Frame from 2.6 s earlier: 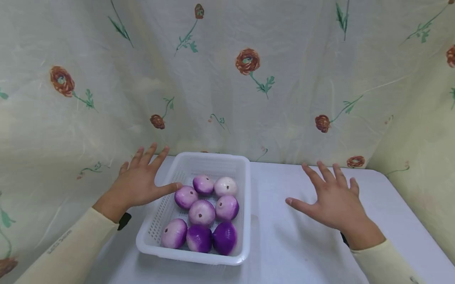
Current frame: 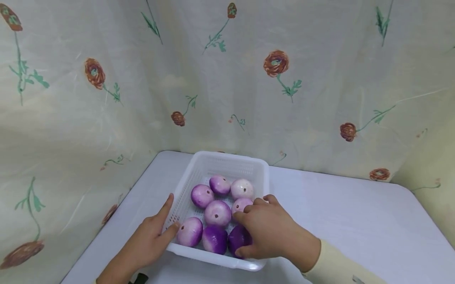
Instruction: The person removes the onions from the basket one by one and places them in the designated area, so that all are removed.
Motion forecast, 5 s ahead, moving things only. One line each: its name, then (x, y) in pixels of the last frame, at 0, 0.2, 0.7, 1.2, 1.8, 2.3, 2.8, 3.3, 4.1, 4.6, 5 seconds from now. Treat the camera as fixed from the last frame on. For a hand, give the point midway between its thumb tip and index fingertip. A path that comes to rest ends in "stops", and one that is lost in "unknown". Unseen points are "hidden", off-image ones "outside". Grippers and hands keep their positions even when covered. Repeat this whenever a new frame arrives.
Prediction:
dark purple onion: (240, 241) (240, 241) (239, 241) (239, 241) (240, 240) (241, 227) (269, 211) (295, 197) (290, 197) (284, 204) (284, 204)
right hand: (243, 232) (245, 235) (245, 237) (247, 238) (249, 237) (249, 225) (272, 207) (296, 196) (292, 196) (287, 201) (287, 201)

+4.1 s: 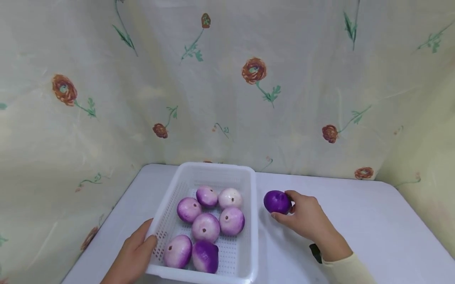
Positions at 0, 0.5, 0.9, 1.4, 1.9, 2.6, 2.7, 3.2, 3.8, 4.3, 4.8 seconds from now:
dark purple onion: (277, 203) (272, 210) (272, 210) stops
right hand: (280, 201) (276, 207) (275, 207) (275, 206) (275, 205) (276, 201) (276, 200) (273, 195) (242, 219) (214, 240) (203, 248)

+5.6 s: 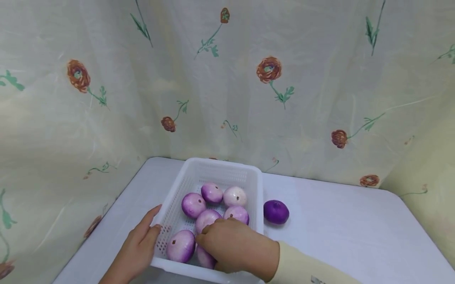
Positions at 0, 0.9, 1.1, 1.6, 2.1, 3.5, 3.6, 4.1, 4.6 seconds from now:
purple and white onion: (208, 254) (218, 247) (219, 242) (236, 230) (272, 227) (310, 214) (308, 214) (305, 218) (304, 217)
right hand: (217, 249) (227, 242) (226, 235) (239, 224) (275, 220) (305, 205) (304, 206) (303, 210) (302, 210)

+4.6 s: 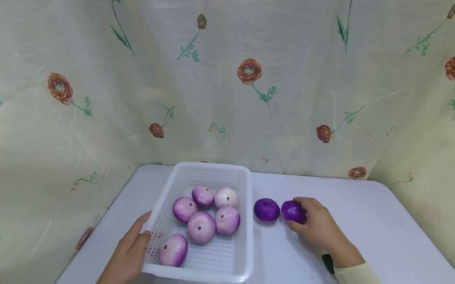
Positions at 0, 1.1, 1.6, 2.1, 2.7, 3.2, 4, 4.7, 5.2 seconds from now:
right hand: (293, 206) (293, 206) (293, 203) (291, 201) (259, 201) (225, 198) (206, 220) (201, 214) (205, 213)

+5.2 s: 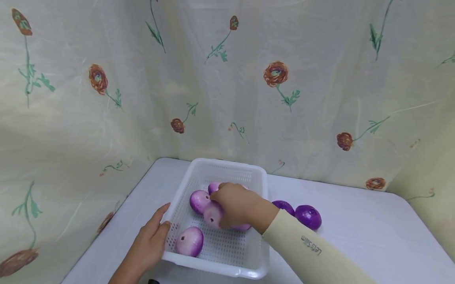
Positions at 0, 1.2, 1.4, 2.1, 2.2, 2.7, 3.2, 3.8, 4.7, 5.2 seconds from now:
pale purple onion: (216, 215) (323, 202) (341, 216) (342, 222) (341, 223) (338, 225) stops
right hand: (221, 209) (323, 199) (340, 211) (344, 218) (343, 218) (340, 220) (340, 219) (340, 218) (317, 205) (267, 193)

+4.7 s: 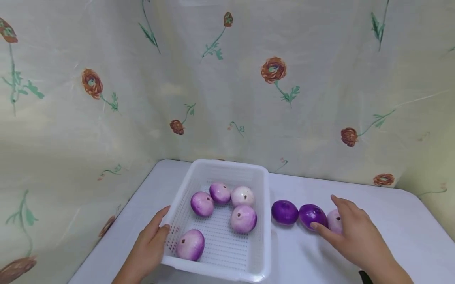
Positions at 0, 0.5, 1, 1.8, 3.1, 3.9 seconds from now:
right hand: (320, 205) (268, 194) (221, 199) (189, 217) (193, 237) (195, 236)

